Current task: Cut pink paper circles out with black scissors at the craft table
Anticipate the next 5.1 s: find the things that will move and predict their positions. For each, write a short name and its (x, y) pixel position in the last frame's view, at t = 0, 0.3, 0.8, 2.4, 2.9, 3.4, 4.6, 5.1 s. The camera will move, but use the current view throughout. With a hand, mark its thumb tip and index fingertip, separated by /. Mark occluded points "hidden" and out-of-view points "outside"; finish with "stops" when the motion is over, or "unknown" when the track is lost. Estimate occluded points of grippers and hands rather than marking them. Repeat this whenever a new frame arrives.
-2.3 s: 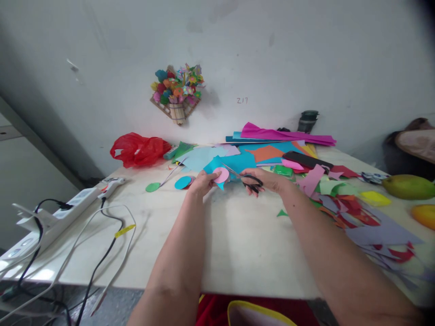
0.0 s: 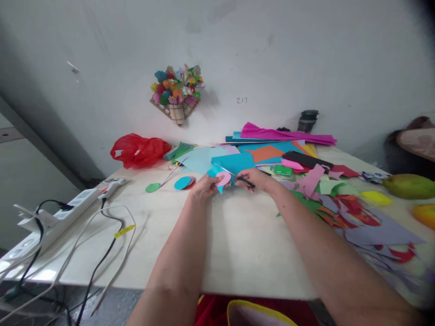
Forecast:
black scissors: (239, 177) (238, 178) (240, 172) (246, 189) (246, 189) hidden (246, 178) (243, 172)
pink paper circle: (223, 178) (225, 181) (223, 179) (232, 180) (232, 176) (231, 174) (223, 173) (221, 172)
left hand: (225, 175)/(224, 174) (227, 177)/(227, 175) (224, 177)/(224, 176) (233, 178)/(230, 180) (236, 174)/(232, 176) (235, 171)/(233, 175) (226, 169)/(226, 170) (225, 168)/(225, 169)
right hand: (234, 185)/(235, 183) (233, 185)/(234, 184) (236, 177)/(234, 174) (235, 178)/(241, 183) (236, 175)/(240, 179) (233, 173)/(238, 179) (255, 181)/(251, 179) (239, 177)/(240, 174)

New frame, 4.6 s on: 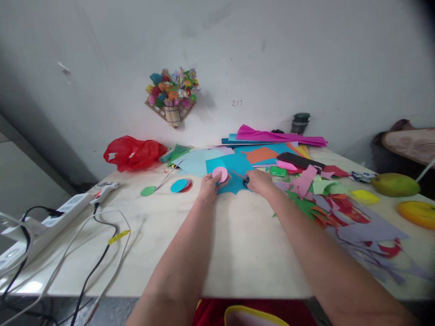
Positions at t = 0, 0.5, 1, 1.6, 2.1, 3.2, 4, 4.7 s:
right hand: (252, 183)/(247, 180) (235, 179)/(236, 176) (234, 180)/(241, 185) (230, 182)/(238, 186) stops

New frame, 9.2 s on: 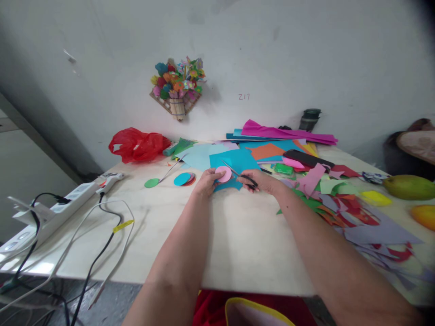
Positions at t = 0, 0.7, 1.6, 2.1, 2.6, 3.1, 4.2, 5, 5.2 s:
black scissors: (243, 177) (244, 178) (245, 179) (247, 180) (247, 180) (248, 180) (260, 177) (243, 185) (243, 185)
pink paper circle: (223, 174) (222, 176) (222, 177) (223, 178) (224, 179) (225, 180) (218, 173) (227, 175) (231, 177)
left hand: (227, 172)/(225, 172) (226, 174)/(225, 173) (225, 176)/(227, 176) (226, 178)/(227, 177) (227, 179)/(228, 179) (228, 180)/(228, 182) (222, 171)/(222, 171) (230, 173)/(229, 175) (235, 176)/(234, 178)
right hand: (236, 180)/(242, 183) (237, 183)/(243, 184) (238, 183)/(243, 185) (239, 181)/(245, 185) (240, 182)/(247, 186) (242, 183)/(247, 187) (253, 178)/(258, 184) (235, 171)/(241, 180) (232, 175)/(238, 182)

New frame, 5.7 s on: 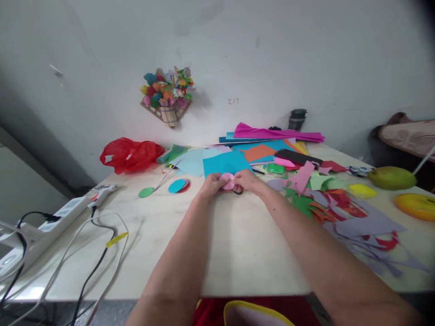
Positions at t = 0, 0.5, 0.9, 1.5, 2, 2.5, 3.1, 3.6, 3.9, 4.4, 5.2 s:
black scissors: (237, 189) (237, 189) (237, 189) (237, 189) (235, 184) (236, 182) (241, 165) (243, 179) (241, 179) (237, 178) (235, 178)
pink paper circle: (228, 181) (226, 168) (224, 170) (222, 172) (214, 171) (212, 171) (210, 171) (211, 171) (212, 171) (216, 171) (217, 171)
left hand: (233, 179)/(226, 183) (223, 166)/(227, 171) (228, 169)/(226, 172) (227, 169)/(224, 174) (216, 170)/(213, 170) (215, 170)/(213, 168) (213, 170)/(210, 168) (213, 170)/(211, 168) (214, 170)/(212, 168) (220, 169)/(217, 169) (221, 170)/(220, 170)
right hand: (232, 183)/(234, 186) (228, 171)/(234, 175) (226, 172)/(232, 179) (225, 173)/(228, 179) (241, 185)/(240, 180) (243, 185)/(239, 181) (237, 166)/(238, 169) (239, 176)/(240, 184) (236, 176)/(237, 184) (228, 177)/(235, 183) (228, 174)/(230, 180)

